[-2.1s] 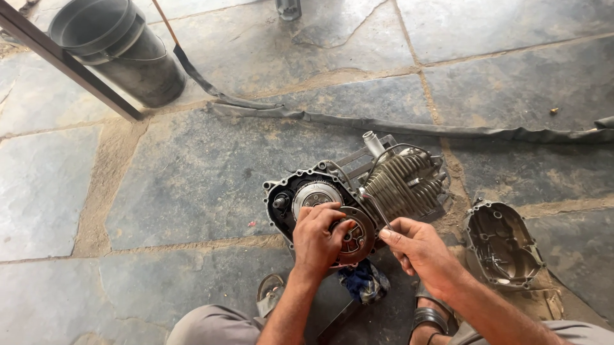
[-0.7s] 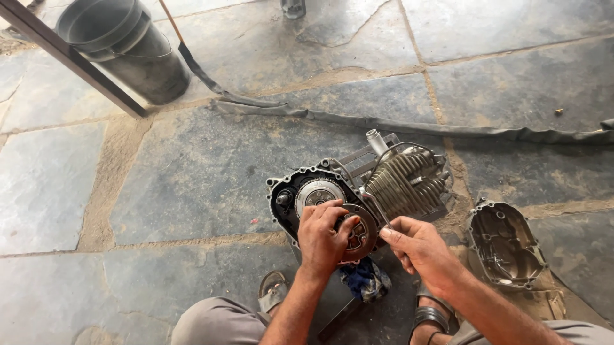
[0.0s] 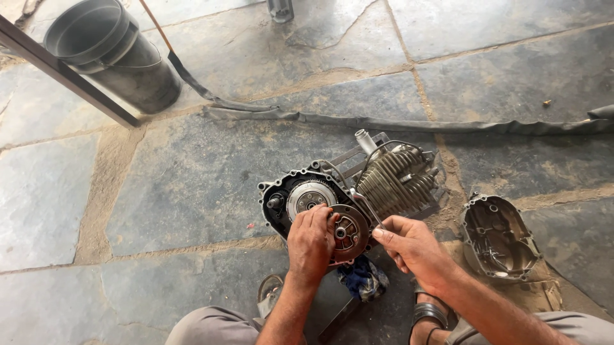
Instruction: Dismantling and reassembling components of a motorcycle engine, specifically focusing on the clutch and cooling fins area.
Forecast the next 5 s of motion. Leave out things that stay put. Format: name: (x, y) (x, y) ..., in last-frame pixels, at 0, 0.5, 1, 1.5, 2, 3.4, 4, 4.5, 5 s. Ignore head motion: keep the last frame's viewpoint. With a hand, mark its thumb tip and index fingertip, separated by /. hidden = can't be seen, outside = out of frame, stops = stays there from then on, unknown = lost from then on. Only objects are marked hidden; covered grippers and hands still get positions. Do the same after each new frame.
silver ring spanner: (374, 217) (368, 215) (390, 213) (386, 212) (372, 227) (381, 226) (385, 220) (384, 246) (379, 244)
left hand: (336, 216)/(327, 209) (332, 217)/(329, 211) (348, 230)/(341, 215) (364, 236)/(359, 226) (361, 238)/(350, 231) (346, 231)/(341, 226) (319, 224)/(315, 220) (319, 220)/(315, 216) (320, 219)/(315, 214)
right hand: (377, 231)/(375, 239) (374, 238)/(374, 244) (373, 232)/(366, 223) (367, 230)/(363, 228) (359, 239)/(358, 237) (373, 228)/(373, 236) (372, 222)/(374, 223) (367, 238)/(375, 244) (371, 240)/(375, 234)

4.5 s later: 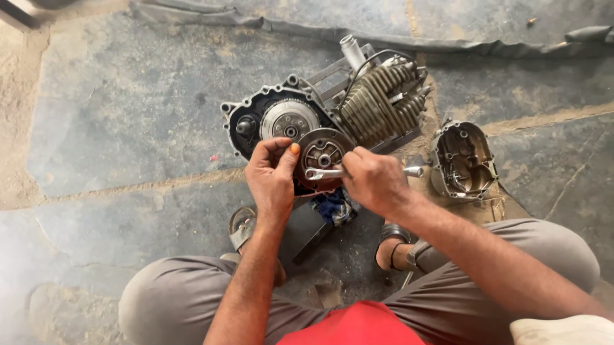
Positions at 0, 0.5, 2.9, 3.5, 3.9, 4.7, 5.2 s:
silver ring spanner: (363, 173) (359, 171) outside outside outside (479, 67) (464, 69)
right hand: (344, 166)/(354, 171) (351, 167)/(355, 160) outside outside outside/(610, 72) (481, 76)/(443, 90) (475, 80)/(439, 96)

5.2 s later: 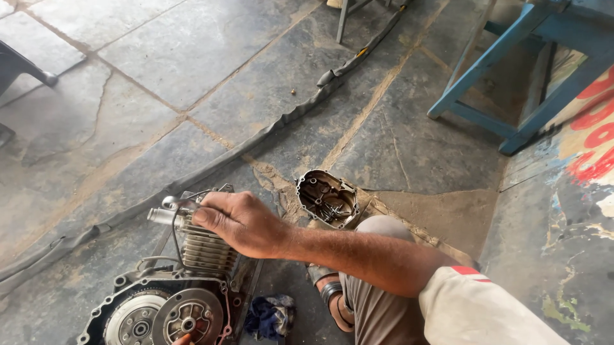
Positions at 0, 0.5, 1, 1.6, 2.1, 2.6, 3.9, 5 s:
silver ring spanner: (197, 208) (210, 282) outside outside (218, 283) (203, 258) (227, 307) (217, 305)
right hand: (201, 216)/(205, 228) (210, 283)/(217, 289) outside outside (205, 318)/(219, 301) (208, 266)/(215, 268) (205, 314)/(211, 322) (206, 336)/(203, 330)

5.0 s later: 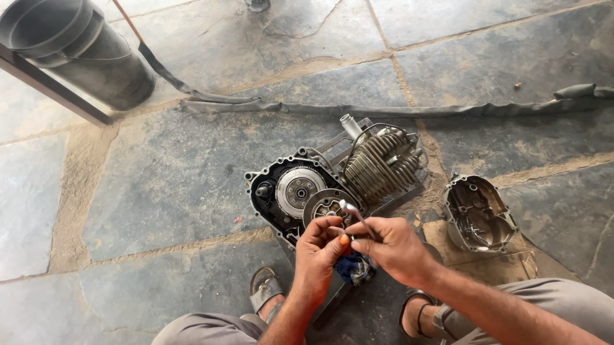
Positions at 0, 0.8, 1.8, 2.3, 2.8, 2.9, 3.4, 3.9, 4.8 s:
silver ring spanner: (369, 230) (362, 199) (342, 207) (345, 214) (346, 210) (348, 213) (348, 209) (350, 210) (351, 204)
left hand: (346, 237)/(341, 222) (304, 228)/(298, 219) (210, 232)/(174, 215) unknown
right hand: (350, 244)/(346, 238) (351, 208)/(353, 199) (341, 205)/(339, 207) (336, 212)/(336, 210) (324, 214)/(337, 209) (317, 222)/(336, 210) (332, 204)/(340, 208) (335, 203)/(342, 209) (323, 209)/(339, 202)

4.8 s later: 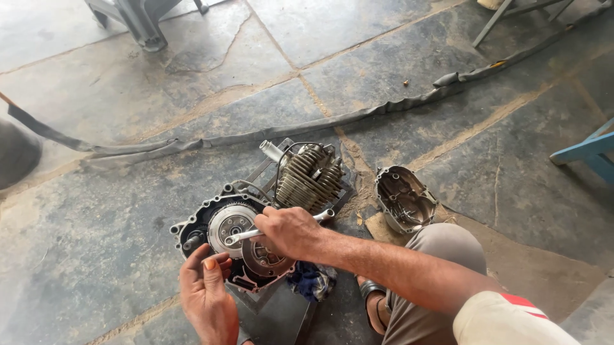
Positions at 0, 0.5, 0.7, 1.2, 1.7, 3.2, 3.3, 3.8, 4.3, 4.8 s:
silver ring spanner: (279, 227) (271, 224) (270, 223) (280, 231) (286, 245) (288, 261) (289, 261) (290, 261) (288, 263) (292, 258)
left hand: (211, 259)/(207, 247) (264, 265)/(258, 254) (263, 268)/(258, 255) (266, 269)/(262, 253) (267, 268)/(265, 254) (266, 267)/(259, 251) (265, 269)/(262, 250) (263, 266)/(261, 255) (263, 263)/(253, 254) (263, 267)/(258, 253)
right hand: (253, 241)/(267, 228) (264, 227)/(269, 236) (268, 227)/(271, 236) (279, 233)/(285, 243) (285, 245)/(291, 257) (286, 261)/(293, 271) (286, 261)/(293, 271) (288, 262)/(295, 271) (285, 265)/(295, 274) (290, 259)/(296, 268)

